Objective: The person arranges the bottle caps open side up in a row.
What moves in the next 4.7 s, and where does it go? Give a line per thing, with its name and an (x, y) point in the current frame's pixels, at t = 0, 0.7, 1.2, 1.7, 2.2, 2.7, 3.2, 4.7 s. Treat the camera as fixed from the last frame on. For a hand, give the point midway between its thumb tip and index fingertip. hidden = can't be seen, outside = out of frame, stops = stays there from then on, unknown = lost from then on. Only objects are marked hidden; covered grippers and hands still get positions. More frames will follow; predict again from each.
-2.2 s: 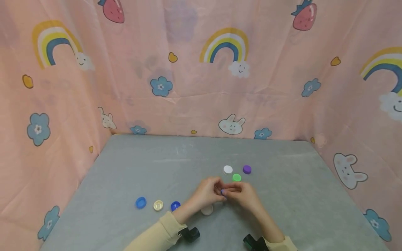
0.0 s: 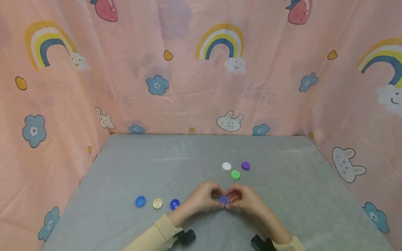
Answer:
left hand: (229, 201) (227, 206) (227, 205) (227, 182) (227, 167) (228, 166) (229, 167) (232, 166)
right hand: (231, 200) (230, 205) (231, 205) (236, 181) (237, 166) stops

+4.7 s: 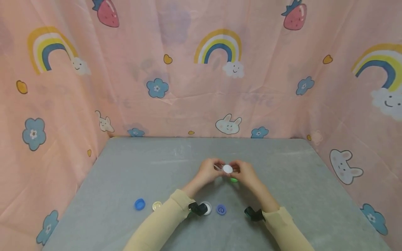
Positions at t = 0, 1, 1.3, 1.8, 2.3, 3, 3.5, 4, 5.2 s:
white bottle cap: (227, 169) (231, 190) (232, 193) (233, 195) (236, 195) (238, 196) (237, 196) (236, 195) (237, 208)
left hand: (231, 169) (235, 190) (235, 194) (237, 195) (239, 193) (242, 194) (242, 195) (241, 196) (241, 208)
right hand: (235, 169) (236, 189) (236, 193) (239, 193) (244, 191) (245, 193) (245, 191) (243, 196) (249, 210)

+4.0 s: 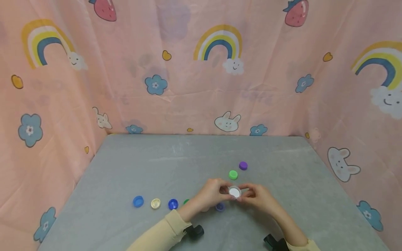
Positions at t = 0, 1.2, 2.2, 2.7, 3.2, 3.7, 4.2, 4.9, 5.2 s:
white bottle cap: (234, 192) (236, 205) stops
light green bottle cap: (233, 175) (233, 175) (233, 175) (234, 175) (234, 175) (234, 175) (238, 177) (239, 185) (240, 188)
left hand: (240, 193) (240, 205) (237, 177) (237, 174) (237, 175) (239, 175) (242, 176) (244, 185) (244, 189)
right hand: (242, 193) (248, 207) (248, 180) (243, 175) (240, 175) (241, 175) (244, 177) (244, 185) (245, 188)

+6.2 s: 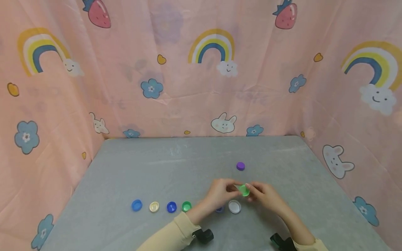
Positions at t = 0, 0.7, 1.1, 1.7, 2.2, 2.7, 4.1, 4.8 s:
light green bottle cap: (244, 190) (244, 191) (245, 191) (248, 199) (249, 203) (250, 206) stops
left hand: (248, 188) (250, 190) (250, 191) (252, 199) (254, 202) (255, 205) (244, 164) (245, 165)
right hand: (250, 187) (253, 185) (252, 190) (254, 200) (256, 204) (258, 207) (254, 163) (248, 164)

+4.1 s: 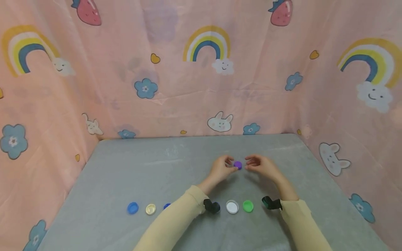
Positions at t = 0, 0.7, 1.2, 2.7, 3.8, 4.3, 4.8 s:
dark purple bottle cap: (237, 165) (238, 165) (238, 165) (246, 179) (256, 190) (259, 191) (260, 191)
left hand: (241, 164) (243, 164) (242, 165) (251, 179) (261, 190) (263, 192) (265, 190)
right hand: (251, 162) (245, 163) (243, 165) (252, 179) (262, 189) (266, 188) (266, 189)

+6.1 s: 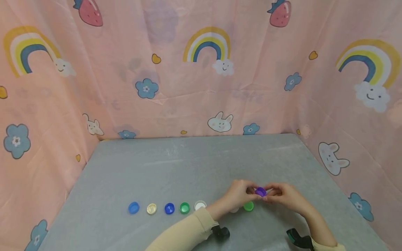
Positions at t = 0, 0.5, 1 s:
dark purple bottle cap: (261, 192) (263, 197) (262, 201)
left hand: (266, 192) (267, 198) (266, 201)
right hand: (266, 193) (269, 199) (270, 202)

